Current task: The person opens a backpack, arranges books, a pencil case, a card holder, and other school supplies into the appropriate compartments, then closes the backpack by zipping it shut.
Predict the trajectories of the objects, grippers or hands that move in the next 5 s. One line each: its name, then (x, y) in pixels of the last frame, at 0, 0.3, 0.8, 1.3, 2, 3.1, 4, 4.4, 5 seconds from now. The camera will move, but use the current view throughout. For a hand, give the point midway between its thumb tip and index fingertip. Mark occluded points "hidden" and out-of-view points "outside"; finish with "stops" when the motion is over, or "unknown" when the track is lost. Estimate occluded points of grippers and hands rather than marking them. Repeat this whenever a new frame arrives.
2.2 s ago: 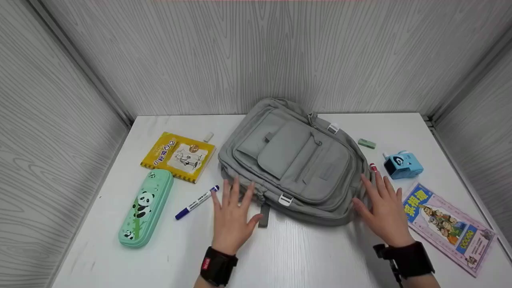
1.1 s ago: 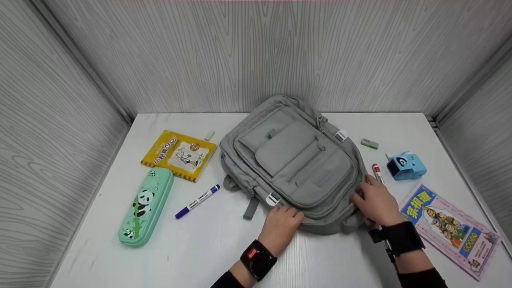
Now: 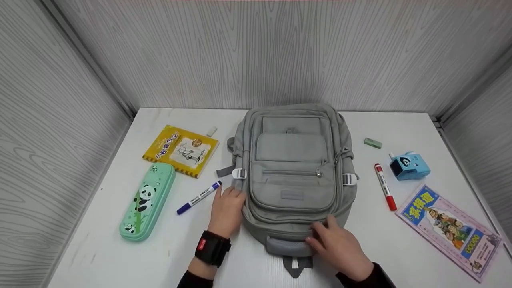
gray backpack: (292, 174) (292, 173) (293, 173) (294, 173) (295, 174) (304, 174) stops
left hand: (237, 196) (252, 204) (288, 222) (288, 221) (287, 222) (273, 216) (276, 217) (311, 237) (336, 246)
right hand: (308, 230) (340, 199) (353, 173) (352, 179) (355, 189) (345, 239) (326, 242) (345, 221) (333, 227)

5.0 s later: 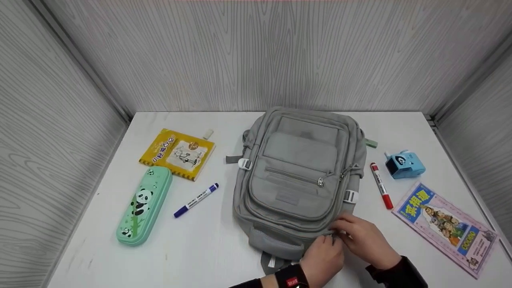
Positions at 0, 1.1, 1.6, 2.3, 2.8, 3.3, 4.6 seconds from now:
left hand: (333, 246) (302, 248) (266, 239) (244, 234) (247, 225) (250, 220) (235, 165)
right hand: (330, 227) (328, 232) (330, 231) (350, 222) (350, 216) (289, 236) (293, 243)

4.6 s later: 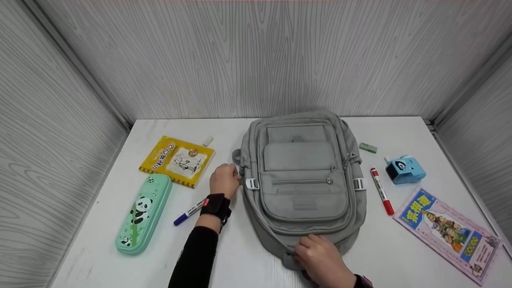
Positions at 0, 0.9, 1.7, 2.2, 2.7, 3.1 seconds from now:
left hand: (234, 172) (222, 171) (188, 175) (186, 178) (187, 170) unknown
right hand: (294, 251) (307, 246) (309, 246) (308, 245) (310, 239) unknown

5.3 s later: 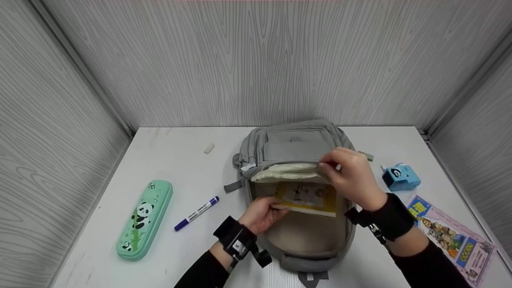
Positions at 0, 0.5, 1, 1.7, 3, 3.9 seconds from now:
pink illustrated book: (446, 238) (446, 238) (446, 238) (446, 238) (440, 237) (432, 245)
right hand: (318, 160) (314, 172) (309, 179) (300, 230) (442, 213) (439, 236)

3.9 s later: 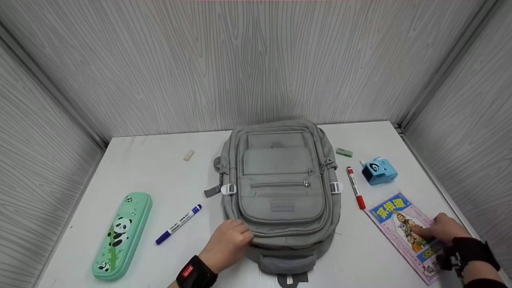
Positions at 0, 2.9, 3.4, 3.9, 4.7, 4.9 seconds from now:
left hand: (243, 234) (245, 181) (245, 183) (244, 188) (245, 232) (246, 238)

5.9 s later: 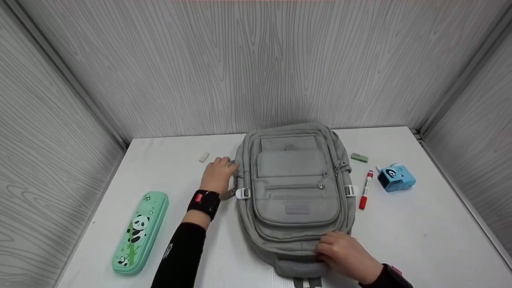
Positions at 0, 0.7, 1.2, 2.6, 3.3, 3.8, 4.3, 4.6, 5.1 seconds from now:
gray backpack: (294, 190) (293, 190) (287, 186) (291, 184) (291, 183) (291, 184) (290, 183) (288, 183) (285, 181)
left hand: (230, 167) (236, 178) (231, 195) (258, 223) (256, 222) (255, 221) (253, 220) (250, 217) (239, 210)
right hand: (313, 251) (326, 243) (344, 214) (277, 246) (296, 241) (314, 245) (334, 244) (338, 241) (341, 241)

